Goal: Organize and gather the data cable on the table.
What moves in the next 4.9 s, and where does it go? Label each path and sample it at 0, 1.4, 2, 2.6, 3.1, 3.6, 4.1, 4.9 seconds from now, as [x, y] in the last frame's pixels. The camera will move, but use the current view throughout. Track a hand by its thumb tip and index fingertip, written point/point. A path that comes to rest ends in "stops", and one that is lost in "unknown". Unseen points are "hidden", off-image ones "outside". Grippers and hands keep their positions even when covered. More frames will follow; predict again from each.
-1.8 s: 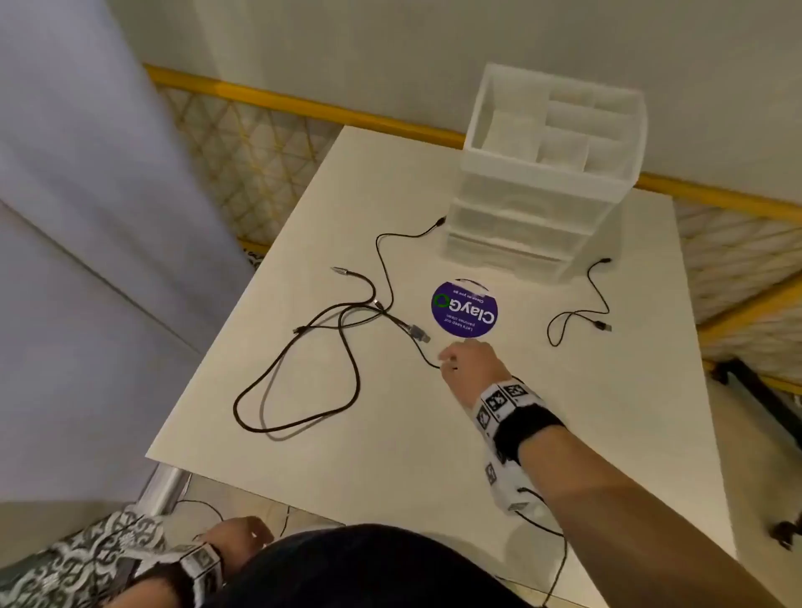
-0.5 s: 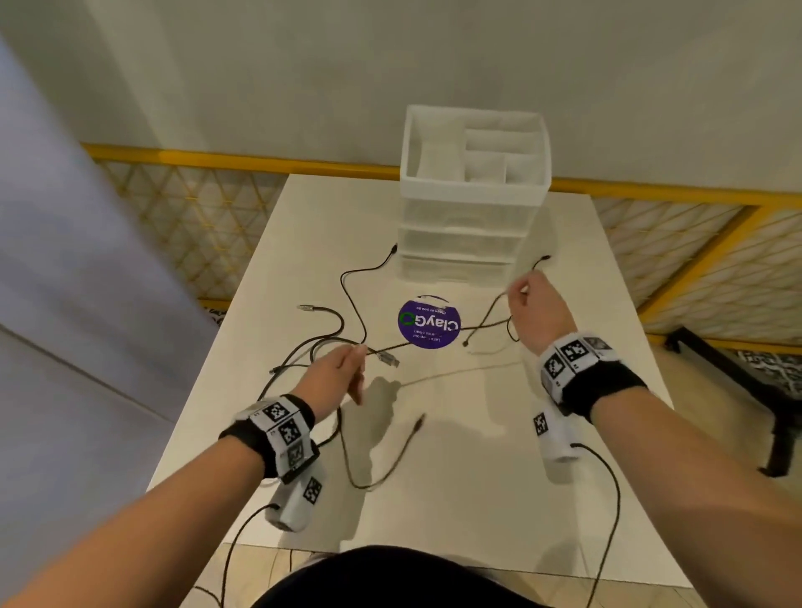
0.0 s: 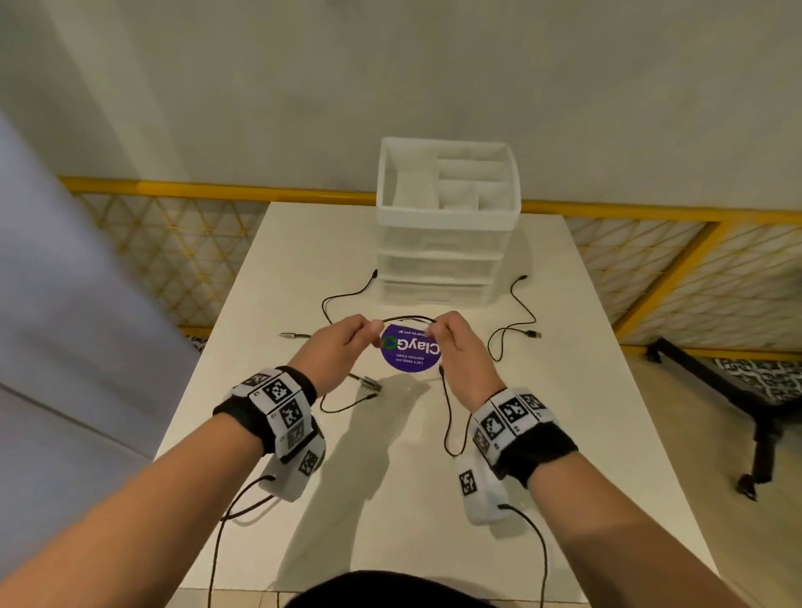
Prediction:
bunch of black data cables: [403, 318] [328, 362] [317, 373] [350, 351] [359, 348] [363, 334] [336, 392] [351, 376]
left hand: [379, 322]/[378, 346] [304, 261]/[323, 274] [306, 323]/[309, 317] [338, 297]/[359, 308] [341, 268]/[361, 266] [354, 258]/[380, 258] [329, 288]/[342, 287] [354, 286]/[363, 296]
right hand: [437, 322]/[429, 335] [378, 376]/[367, 381] [350, 365]/[367, 367] [368, 341]/[366, 321] [405, 396]/[398, 387] [371, 343]/[359, 340] [395, 381]/[381, 375] [389, 317]/[395, 316]

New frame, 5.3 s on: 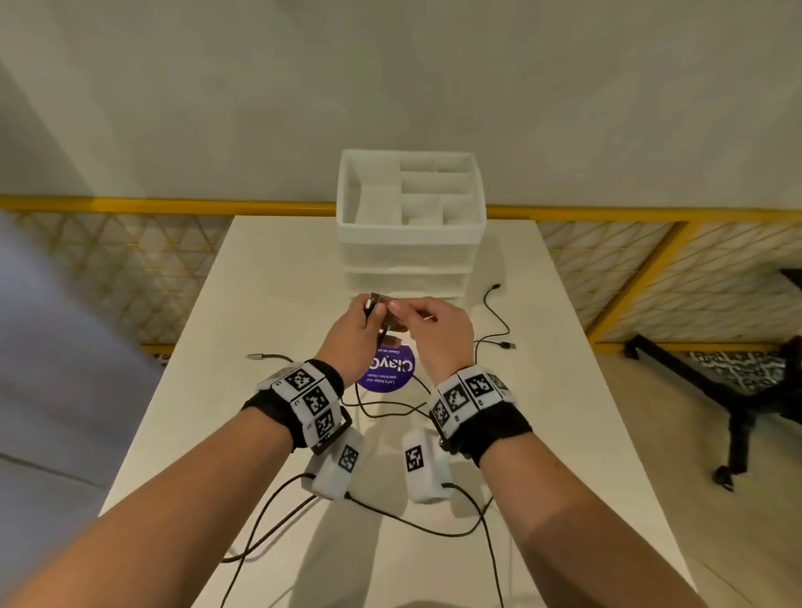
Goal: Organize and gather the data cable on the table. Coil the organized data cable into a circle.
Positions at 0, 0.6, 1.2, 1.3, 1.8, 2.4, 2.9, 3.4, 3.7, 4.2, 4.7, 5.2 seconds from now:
bunch of black data cables: [380, 351] [372, 357] [383, 392] [389, 398] [391, 401] [385, 349] [377, 342] [351, 296] [366, 285] [369, 252] [365, 248] [369, 254]
short black data cable: [497, 332] [497, 332] [497, 332] [497, 332] [476, 346] [391, 318] hidden hidden hidden hidden hidden hidden
left hand: [383, 300]/[391, 301] [382, 291]/[394, 295] [408, 305]/[402, 309] [418, 310]/[410, 312] [423, 328]/[427, 343] [385, 272]/[405, 285] [373, 245]/[392, 255] [318, 235]/[300, 234] [359, 277]/[371, 301] [355, 267]/[366, 295] [395, 265]/[395, 295] [390, 270]/[400, 296]
right hand: [394, 300]/[394, 303] [399, 301]/[398, 289] [466, 364]/[474, 368] [455, 382]/[474, 378] [452, 370]/[457, 374] [405, 365]/[398, 363] [392, 348]/[380, 334] [379, 290]/[364, 317] [373, 259]/[370, 292] [378, 242]/[373, 261] [382, 207]/[383, 224] [371, 186]/[371, 206]

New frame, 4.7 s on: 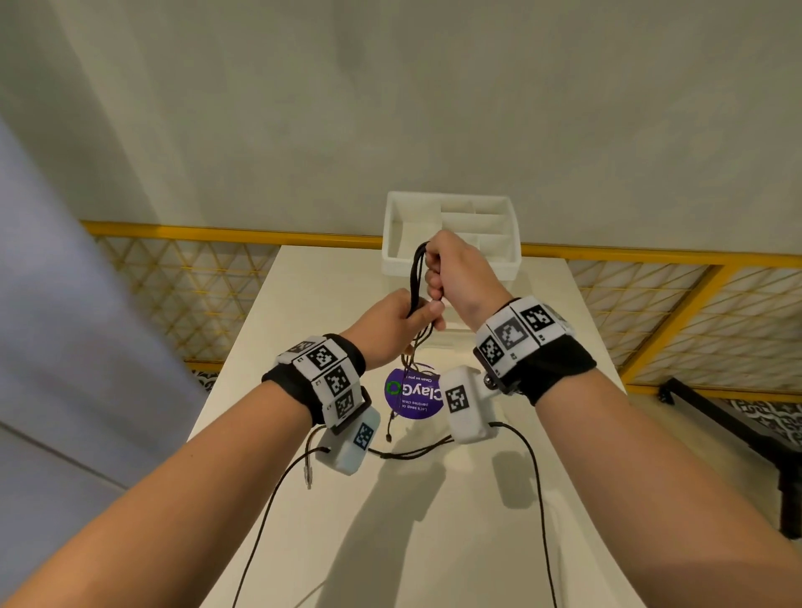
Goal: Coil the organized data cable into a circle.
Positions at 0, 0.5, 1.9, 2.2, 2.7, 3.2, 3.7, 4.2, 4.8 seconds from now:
bunch of black data cables: [417, 282] [420, 288] [429, 309] [416, 298] [421, 332] [430, 294] [432, 274] [430, 277] [436, 285]
left hand: [443, 299]/[441, 326] [438, 303]/[445, 327] [437, 330]/[428, 360] [411, 308]/[405, 335] [418, 338]/[407, 362] [419, 299]/[415, 322] [423, 282]/[427, 288] [429, 287]/[429, 305] [442, 298]/[443, 315]
right hand: [435, 247]/[436, 262] [426, 229]/[427, 247] [413, 298]/[441, 291] [428, 325]/[405, 254] [429, 337]/[437, 336] [433, 306]/[437, 280] [436, 287]/[415, 282] [430, 289]/[409, 289] [432, 249]/[420, 272]

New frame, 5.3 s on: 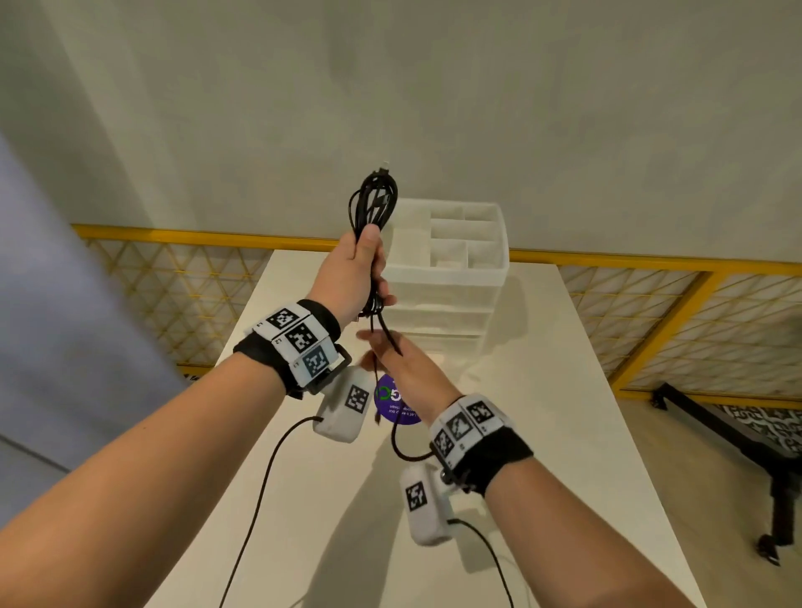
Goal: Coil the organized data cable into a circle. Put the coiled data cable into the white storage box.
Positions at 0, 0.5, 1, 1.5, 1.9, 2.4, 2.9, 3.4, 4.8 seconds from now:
bunch of black data cables: [372, 232] [401, 295] [397, 273] [418, 282] [417, 279] [418, 304] [423, 316] [464, 324] [416, 310]
left hand: [376, 225]/[384, 251] [398, 291]/[395, 318] [406, 285]/[408, 304] [424, 294]/[414, 300] [425, 291]/[414, 319] [435, 338]/[431, 320] [419, 348]/[419, 330] [411, 282]/[410, 276] [365, 279]/[398, 258]
right hand: [370, 337]/[361, 336] [406, 298]/[420, 317] [452, 263]/[456, 257] [428, 293]/[410, 293] [432, 304]/[414, 277] [426, 264]/[411, 283] [399, 304]/[383, 306] [457, 293]/[450, 302] [409, 312]/[413, 305]

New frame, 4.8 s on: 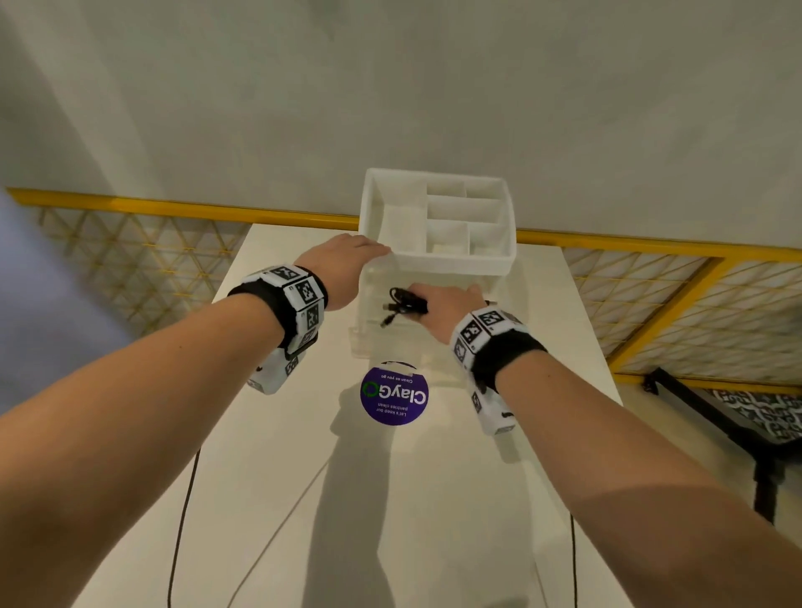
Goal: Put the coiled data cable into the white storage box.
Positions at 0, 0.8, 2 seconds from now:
bunch of black data cables: [409, 302] [405, 320] [426, 280]
translucent white plastic drawer: [424, 326] [416, 336] [429, 283]
left hand: [350, 268]/[388, 242] [348, 274]/[388, 243] [375, 259]/[365, 242]
right hand: [400, 307]/[406, 297] [427, 338]/[429, 337] [486, 279]/[493, 253]

